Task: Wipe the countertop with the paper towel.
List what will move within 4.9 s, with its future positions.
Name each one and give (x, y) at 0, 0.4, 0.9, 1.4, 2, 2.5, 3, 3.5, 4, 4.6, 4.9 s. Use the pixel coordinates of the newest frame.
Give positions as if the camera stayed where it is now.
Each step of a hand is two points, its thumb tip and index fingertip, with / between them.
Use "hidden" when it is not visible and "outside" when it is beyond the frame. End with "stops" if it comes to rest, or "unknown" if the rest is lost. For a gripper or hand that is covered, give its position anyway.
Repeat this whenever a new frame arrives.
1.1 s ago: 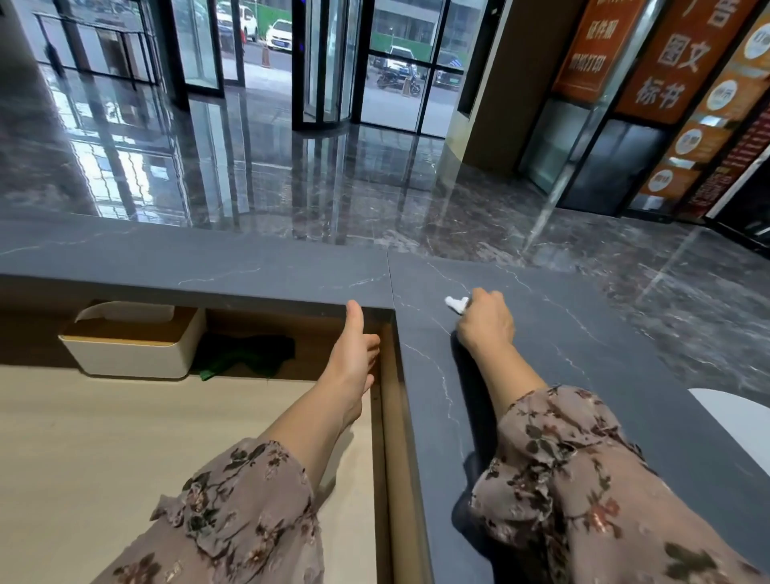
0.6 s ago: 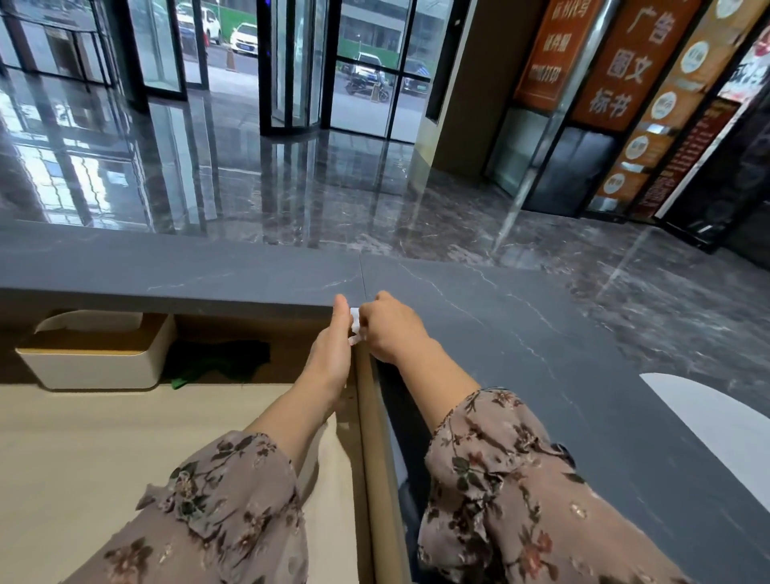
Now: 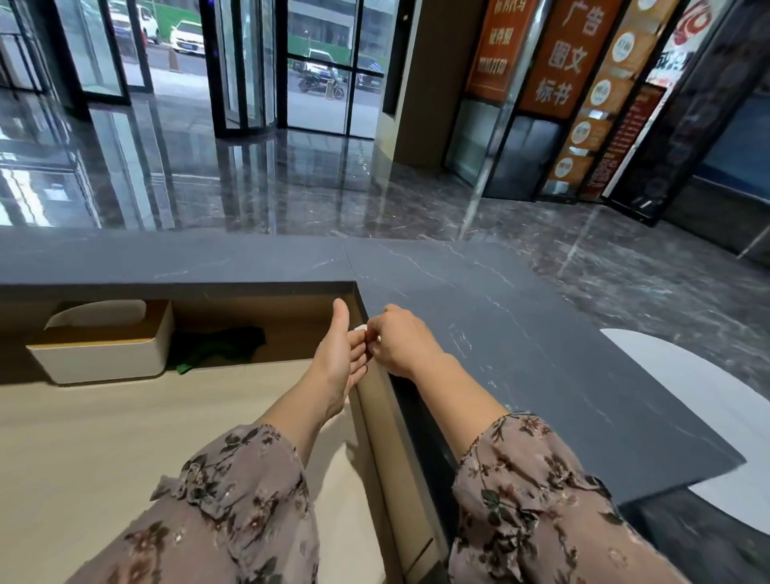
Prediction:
crumpled white paper towel: (363, 329) (384, 372) (413, 439) (457, 536) (726, 494) (667, 482) (534, 521) (468, 551) outside outside outside
left hand: (341, 301)/(371, 329) (355, 337)/(387, 370) (383, 421)/(424, 454) (433, 478)/(465, 516) (476, 474)/(473, 485) (444, 474)/(459, 442) (438, 499)/(468, 457) (433, 564)/(487, 544) outside outside outside
right hand: (373, 337)/(368, 337) (381, 378)/(380, 379) (412, 467)/(410, 461) (479, 554)/(466, 530) (747, 498)/(743, 494) (686, 493)/(676, 484) (553, 533)/(548, 534) (471, 559)/(467, 559) outside outside outside

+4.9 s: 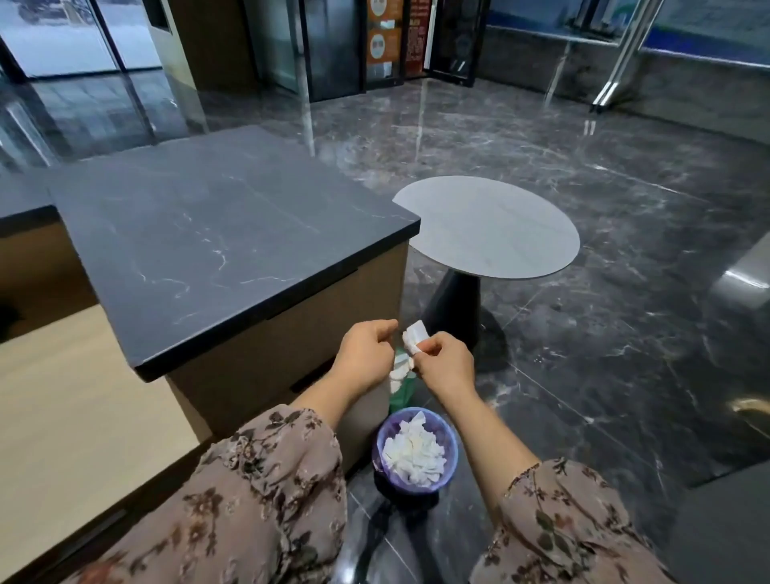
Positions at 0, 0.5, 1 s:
crumpled white paper towel: (413, 342) (438, 375) (434, 403)
left hand: (379, 349)/(401, 328) (400, 382)/(414, 373) (407, 413)/(415, 406)
right hand: (417, 356)/(418, 354) (443, 391)/(440, 386) (437, 418)/(434, 414)

